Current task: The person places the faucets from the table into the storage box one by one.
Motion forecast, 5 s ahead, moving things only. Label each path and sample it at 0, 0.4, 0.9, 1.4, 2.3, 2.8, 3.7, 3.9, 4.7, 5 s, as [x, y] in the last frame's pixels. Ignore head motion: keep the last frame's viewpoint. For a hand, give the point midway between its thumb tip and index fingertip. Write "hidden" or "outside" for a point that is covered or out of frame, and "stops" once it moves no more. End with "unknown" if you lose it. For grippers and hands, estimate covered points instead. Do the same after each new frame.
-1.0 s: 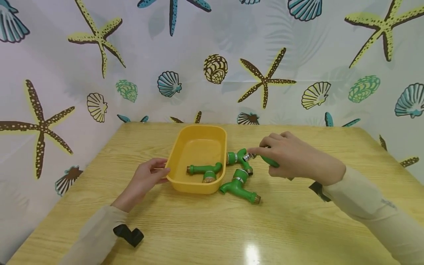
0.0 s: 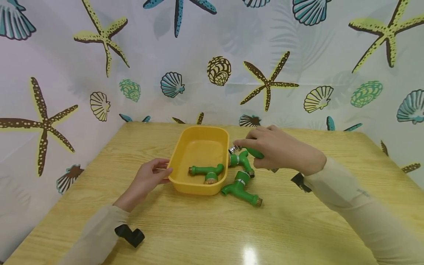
green faucet with silver nozzle: [256, 154] [244, 153] [233, 155] [222, 159] [210, 158] [210, 156] [208, 159] stops
right hand: [244, 151] [232, 151] [222, 154] [214, 159] [201, 158] [202, 157] [201, 159] stops

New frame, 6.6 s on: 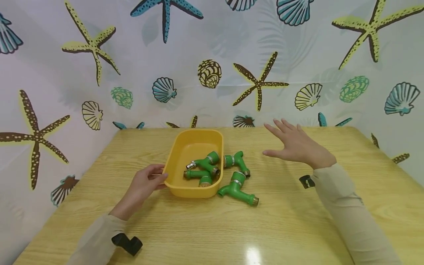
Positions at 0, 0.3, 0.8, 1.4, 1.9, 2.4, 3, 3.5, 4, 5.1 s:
green faucet with brass thread: [235, 190] [235, 190] [235, 190] [235, 190] [235, 190] [235, 190] [236, 191] [240, 196] [243, 198] [269, 165]

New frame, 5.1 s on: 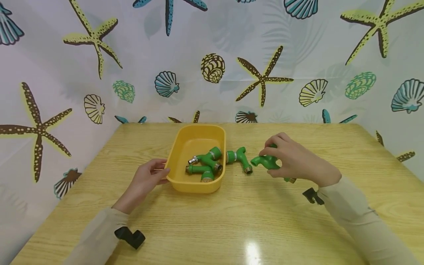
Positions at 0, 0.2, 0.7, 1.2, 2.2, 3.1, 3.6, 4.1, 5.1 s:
green faucet with brass thread: [272, 162] [272, 161] [276, 155] [277, 150] [259, 150] [251, 148] [247, 148] [231, 151] [198, 158]
right hand: [263, 162] [264, 161] [268, 156] [269, 151] [251, 150] [243, 149] [241, 151] [225, 153] [195, 160]

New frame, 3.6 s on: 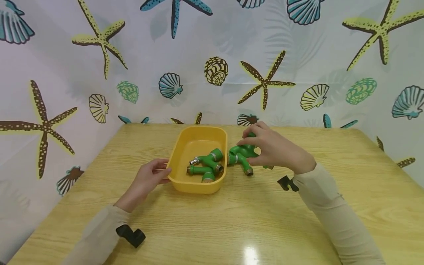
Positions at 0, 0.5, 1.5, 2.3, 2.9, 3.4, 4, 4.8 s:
green faucet with brass thread: [249, 150] [233, 153] [200, 159] [198, 170] [198, 172] [197, 172] [195, 173] [194, 172]
right hand: [243, 152] [227, 154] [197, 160] [195, 171] [194, 175] [193, 173] [192, 169] [216, 157]

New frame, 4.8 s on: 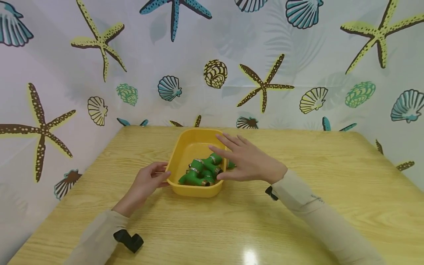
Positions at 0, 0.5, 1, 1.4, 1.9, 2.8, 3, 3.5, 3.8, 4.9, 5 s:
short green faucet: [235, 163] [235, 163] [235, 163] [235, 163] [235, 163] [238, 162] [238, 163] [244, 172] [247, 173] [250, 174] [251, 174]
right hand: [215, 160] [244, 159] [261, 161] [260, 161] [244, 155] [228, 162] [229, 163] [235, 170] [237, 171] [241, 173] [242, 173]

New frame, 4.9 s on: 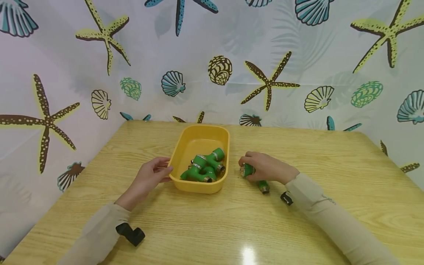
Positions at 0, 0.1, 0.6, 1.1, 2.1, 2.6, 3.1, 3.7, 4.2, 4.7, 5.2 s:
short green faucet: [254, 172] [255, 173] [257, 173] [276, 159] [287, 151] [272, 146] [256, 146] [241, 147] [223, 156] [217, 155] [208, 156]
right hand: [244, 171] [244, 171] [246, 171] [263, 156] [273, 148] [259, 145] [244, 144] [229, 146] [213, 155] [207, 154] [200, 156]

